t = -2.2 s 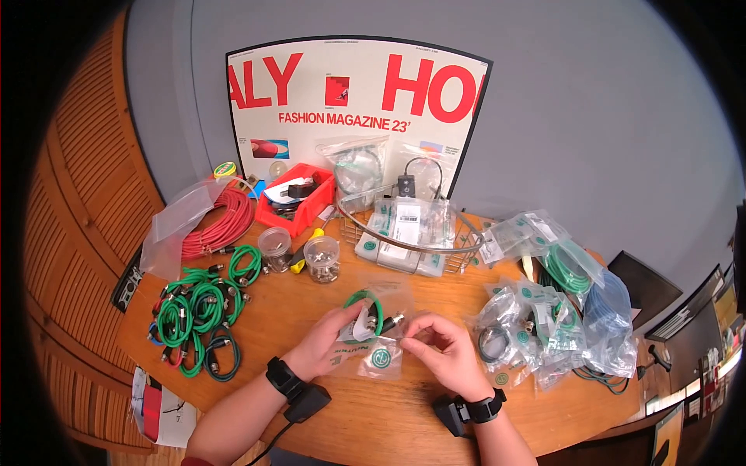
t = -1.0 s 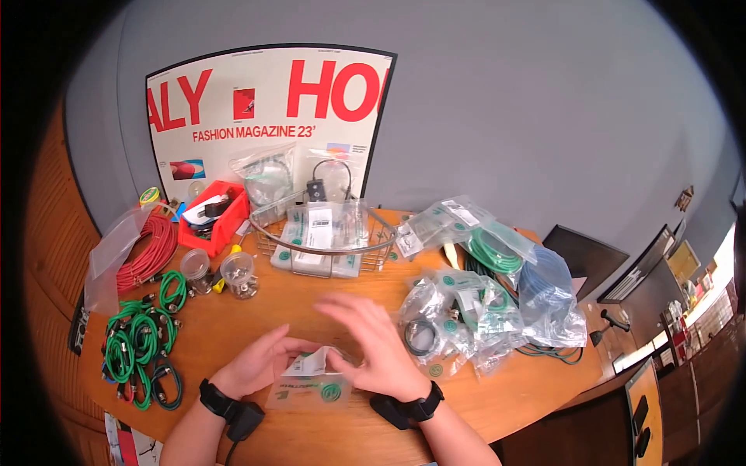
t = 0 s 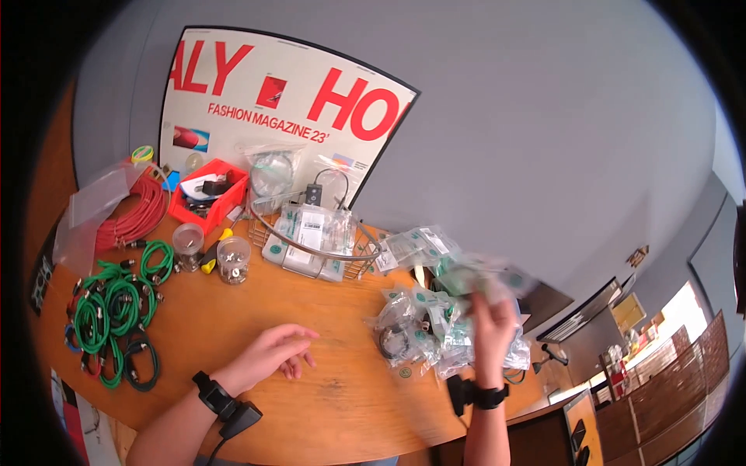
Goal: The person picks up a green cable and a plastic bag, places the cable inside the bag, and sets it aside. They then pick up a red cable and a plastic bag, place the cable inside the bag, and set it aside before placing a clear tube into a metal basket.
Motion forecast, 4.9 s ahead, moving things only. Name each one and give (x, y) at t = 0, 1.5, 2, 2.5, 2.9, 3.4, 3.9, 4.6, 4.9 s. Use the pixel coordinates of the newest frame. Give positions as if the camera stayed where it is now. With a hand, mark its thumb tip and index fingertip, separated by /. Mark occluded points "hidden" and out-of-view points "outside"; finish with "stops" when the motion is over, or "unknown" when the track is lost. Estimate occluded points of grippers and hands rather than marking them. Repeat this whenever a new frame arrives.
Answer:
clear plastic bag with coiled green cable: (484, 282) (446, 318) stops
clear plastic bag with white label: (310, 230) (310, 230) (310, 230) (323, 232) (336, 200) (291, 310) (291, 314) (300, 309) (294, 310)
left hand: (305, 343)/(314, 338) (284, 318)/(293, 312) (323, 229)/(327, 215) (328, 216)/(324, 213) (311, 190)/(305, 187) (285, 305)/(285, 292) (270, 297)/(275, 304) (286, 298)/(285, 303) (283, 300)/(284, 305)
right hand: (473, 298)/(477, 285) (336, 286)/(320, 280) (339, 285)/(323, 277) (338, 286)/(322, 277) (341, 288)/(325, 277) (321, 308)/(315, 313) (333, 293)/(328, 289) (117, 335)/(99, 307) (99, 314)/(86, 283)

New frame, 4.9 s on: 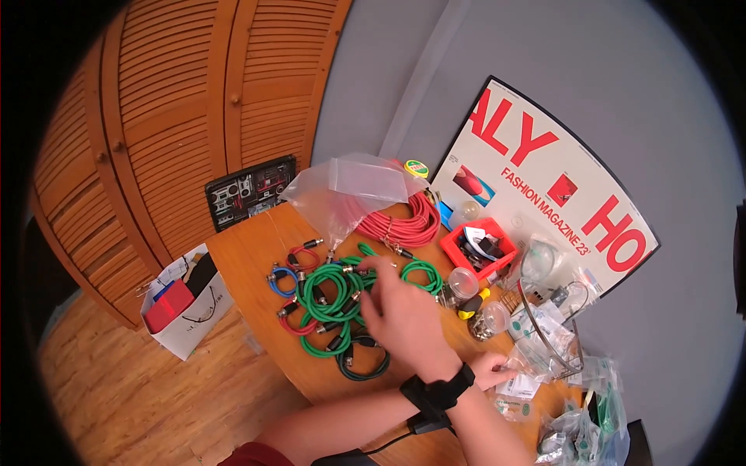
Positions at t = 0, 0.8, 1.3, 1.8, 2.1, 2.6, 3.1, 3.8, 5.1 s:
clear plastic bag with white label: (519, 386) (516, 384) (516, 380) (507, 372) (505, 370) (502, 376) (501, 360) (505, 358) (498, 367)
coiled green cable: hidden (390, 284) (570, 332) (544, 388) (545, 381) (532, 385) (532, 380) (529, 377) (519, 381)
left hand: (516, 374)/(509, 377) (516, 372)/(516, 372) (510, 368)/(508, 374) (507, 360)/(508, 362) (508, 356)/(508, 358) (508, 365)/(507, 370) (508, 370)/(506, 368) (511, 366)/(513, 355) (507, 360)/(507, 359)
right hand: (367, 300)/(371, 267) (384, 285)/(390, 273) (577, 346)/(567, 349) (560, 400)/(552, 398) (560, 395)/(553, 394) (551, 398)/(543, 397) (545, 396)/(535, 392) (541, 396)/(532, 390) (530, 398)/(524, 391)

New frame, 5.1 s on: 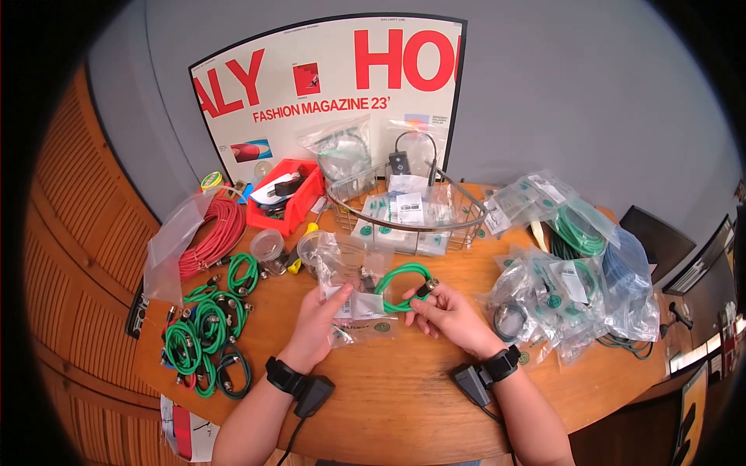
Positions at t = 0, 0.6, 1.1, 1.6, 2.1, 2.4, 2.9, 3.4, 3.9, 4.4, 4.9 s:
clear plastic bag with white label: (356, 295) (362, 296) (370, 299) (379, 302) (379, 300) (379, 297) (379, 293) (387, 276) (396, 269) (396, 284) (396, 287)
coiled green cable: (402, 288) (399, 289) (399, 286) (394, 296) (392, 292) (391, 292) (387, 289) (400, 278) (412, 267) (401, 276) (403, 278)
left hand: (345, 286)/(353, 282) (352, 290)/(358, 285) (363, 298)/(368, 296) (375, 309)/(382, 300) (377, 311)/(385, 300) (375, 309)/(379, 293) (372, 307)/(374, 284) (359, 294)/(368, 272) (385, 315)/(395, 311) (405, 332)/(411, 331) (388, 344)/(375, 295)
right hand: (414, 303)/(405, 298) (413, 304)/(404, 300) (414, 303)/(406, 301) (408, 310)/(409, 318) (408, 306)/(409, 293) (404, 313)/(408, 301) (405, 315)/(406, 306) (408, 310)/(407, 290) (411, 303)/(410, 288) (411, 305)/(405, 293) (419, 295)/(404, 289)

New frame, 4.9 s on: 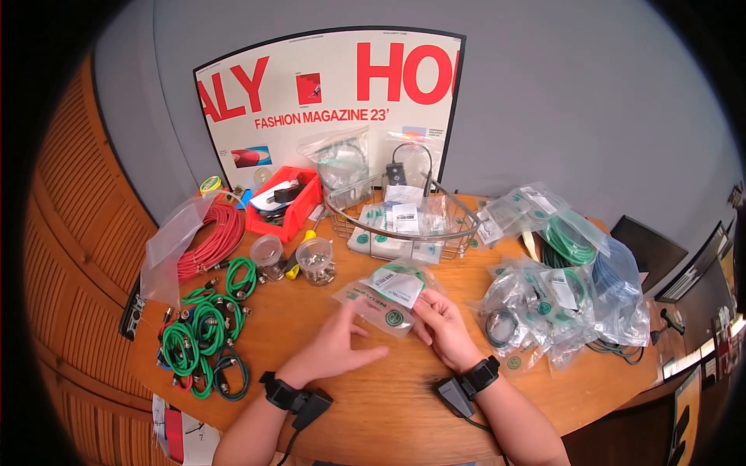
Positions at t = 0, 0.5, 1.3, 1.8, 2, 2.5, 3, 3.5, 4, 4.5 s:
clear plastic bag with white label: (392, 294) (374, 306) (388, 297) (379, 308) (374, 309) (375, 324) (552, 236) (542, 301) hidden hidden
coiled green cable: (399, 284) (382, 298) (382, 297) (374, 313) (368, 314) (366, 328) (551, 237) (546, 301) hidden hidden
left hand: (384, 348)/(372, 301) (372, 323)/(372, 293) (336, 287)/(354, 277) (335, 286)/(346, 294) (328, 280)/(330, 291) (335, 287)/(345, 295) (333, 284)/(352, 285) (348, 294)/(362, 293) (353, 295)/(361, 297) (358, 302)/(363, 295)
right hand: (414, 301)/(400, 295) (397, 315)/(382, 306) (425, 290)/(414, 288) (419, 293)/(412, 304) (416, 294)/(405, 301) (404, 314)/(388, 290) (593, 262)/(588, 230) (567, 322)/(558, 286) (401, 249)/(388, 224) (426, 216)/(427, 202)

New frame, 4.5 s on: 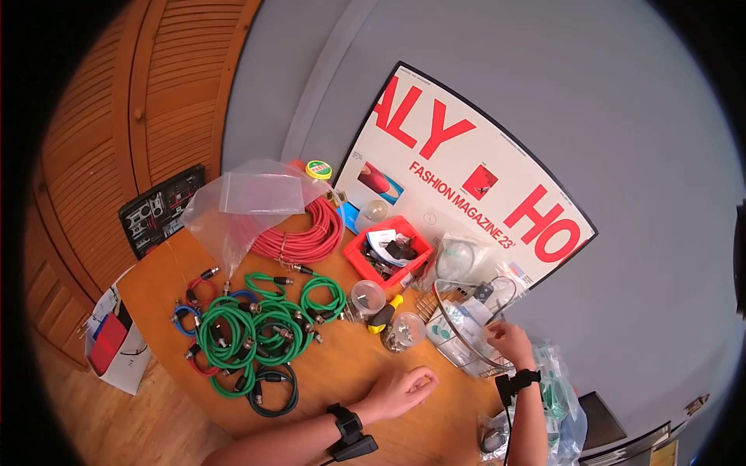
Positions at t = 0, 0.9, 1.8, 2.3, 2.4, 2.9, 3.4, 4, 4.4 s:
clear plastic bag with white label: (470, 330) (437, 354) (439, 376) (427, 375) (428, 373) (432, 377) (436, 381) (439, 383) (443, 382)
left hand: (431, 387)/(432, 382) (431, 375)/(425, 360) (422, 373)/(430, 368) (418, 379)/(423, 363) (414, 376)/(421, 361) (414, 386)/(429, 361) (416, 391)/(433, 367) (415, 384)/(433, 367) (418, 387)/(440, 364)
right hand: (490, 341)/(493, 329) (471, 364)/(467, 377) (466, 381)/(463, 380) (436, 386)/(446, 376) (444, 384)/(450, 375) (452, 386)/(453, 378) (457, 386)/(462, 380) (465, 387)/(464, 384) (468, 383)/(467, 381)

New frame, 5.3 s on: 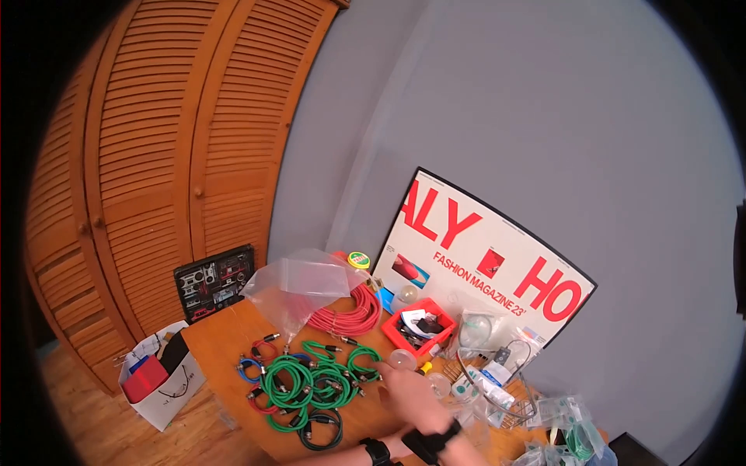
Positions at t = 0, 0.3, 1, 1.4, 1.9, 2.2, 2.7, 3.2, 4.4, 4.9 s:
clear plastic bag with white label: (469, 417) (461, 422) (481, 423) (482, 427) (485, 426) (467, 436) (463, 427) (455, 423) (446, 405) (453, 411)
coiled green cable: (364, 363) (363, 362) (378, 384) (385, 414) (400, 400) (540, 403) (518, 408) (505, 408) (489, 411) (485, 405)
coiled green cable: hidden hidden (376, 388) (387, 407) stops
left hand: (436, 431)/(444, 425) (431, 427)/(439, 421) (437, 440)/(442, 437) (450, 424)/(453, 428) (450, 423)/(452, 414) (456, 428)/(463, 422) (454, 426)/(456, 415) (451, 426)/(454, 410) (445, 412)/(446, 398) (452, 422)/(450, 399)
right hand: (384, 385)/(378, 368) (369, 378)/(365, 362) (384, 389)/(382, 374) (405, 398)/(404, 380) (413, 412)/(412, 398) (549, 405)/(548, 397) (534, 414)/(534, 405) (521, 414)/(521, 405) (504, 417)/(504, 407) (501, 412)/(500, 402)

